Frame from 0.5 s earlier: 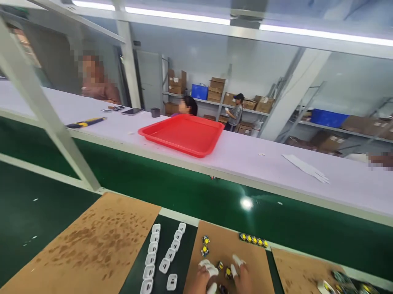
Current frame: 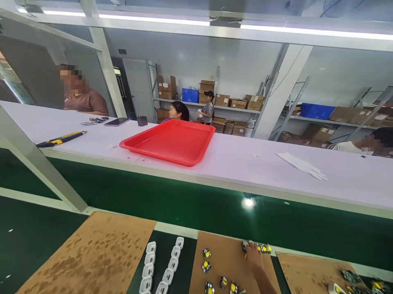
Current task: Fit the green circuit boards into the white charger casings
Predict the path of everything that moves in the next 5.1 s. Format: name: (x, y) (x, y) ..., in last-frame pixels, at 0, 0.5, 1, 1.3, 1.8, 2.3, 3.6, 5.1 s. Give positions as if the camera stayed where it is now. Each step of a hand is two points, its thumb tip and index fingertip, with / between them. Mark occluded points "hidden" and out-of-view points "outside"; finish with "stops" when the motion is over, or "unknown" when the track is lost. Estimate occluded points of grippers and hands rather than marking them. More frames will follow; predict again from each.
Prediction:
long green circuit board strip: (257, 247) (239, 271) outside outside outside outside outside hidden
right hand: (250, 253)/(244, 246) (254, 281)/(249, 263) outside outside outside outside unknown

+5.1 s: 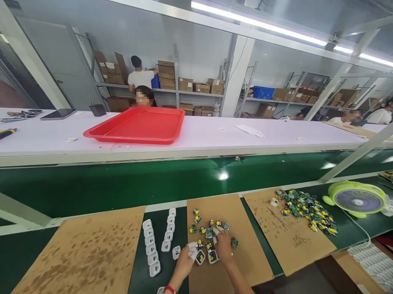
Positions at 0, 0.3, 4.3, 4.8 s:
left hand: (199, 251)/(199, 247) (194, 266)/(194, 260) unknown

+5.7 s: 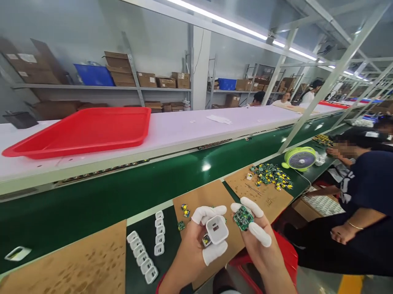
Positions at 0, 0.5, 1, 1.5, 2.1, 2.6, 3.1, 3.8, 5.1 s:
small green circuit board: (243, 218) (225, 222) (224, 237) (230, 218) (228, 208) (231, 229) (219, 258) (218, 262) (219, 262)
white charger casing: (217, 229) (198, 227) (209, 243) (210, 240) (212, 242) (210, 242) (208, 253) (209, 256) (211, 259)
left hand: (225, 245)/(215, 220) (197, 233)/(199, 209) (217, 256)/(208, 228) (217, 256)/(210, 229) (216, 256)/(210, 225) (215, 257)/(208, 229) (220, 273)/(210, 239) (224, 280)/(213, 242) (224, 281)/(215, 242)
right hand: (247, 224)/(242, 202) (232, 228)/(231, 206) (225, 250)/(230, 220) (236, 220)/(237, 207) (229, 216)/(230, 202) (226, 241)/(231, 214) (220, 267)/(218, 242) (222, 269)/(217, 246) (222, 269)/(218, 248)

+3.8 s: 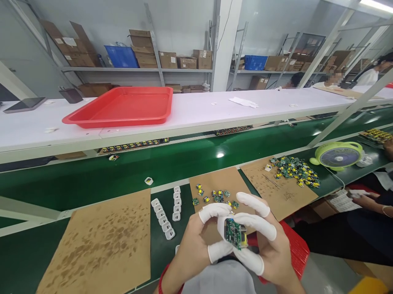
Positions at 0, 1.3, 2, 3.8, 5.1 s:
small green circuit board: (235, 234) (236, 234) (241, 241) (293, 215) (355, 238)
white charger casing: (225, 227) (228, 230) (231, 235) (289, 215) (340, 233)
left hand: (239, 250)/(230, 217) (239, 251)/(232, 217) (247, 260)/(239, 224) unknown
right hand: (237, 240)/(236, 220) (237, 241)/(237, 222) (245, 245)/(241, 227) (289, 222)/(282, 206) (366, 249)/(365, 219)

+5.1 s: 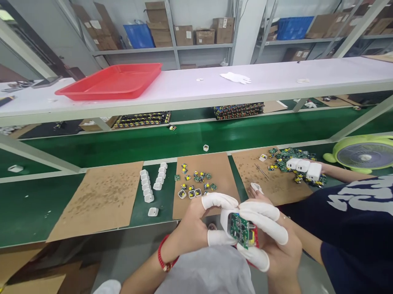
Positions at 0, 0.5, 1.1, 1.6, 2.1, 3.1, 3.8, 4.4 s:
small green circuit board: (241, 230) (215, 203) (195, 172) (196, 185) (201, 194) (198, 186) (193, 191) (189, 197)
white charger casing: (229, 222) (206, 196) (189, 168) (190, 179) (194, 188) (194, 187) (188, 195) (188, 196)
left hand: (240, 247)/(236, 213) (216, 216)/(215, 189) (197, 188)/(200, 163) (199, 198)/(200, 172) (201, 205)/(204, 181) (200, 204)/(200, 185) (190, 201)/(194, 185) (194, 206)/(192, 189)
right hand: (243, 243)/(248, 212) (214, 212)/(218, 184) (193, 179)/(194, 154) (195, 193)/(192, 167) unknown

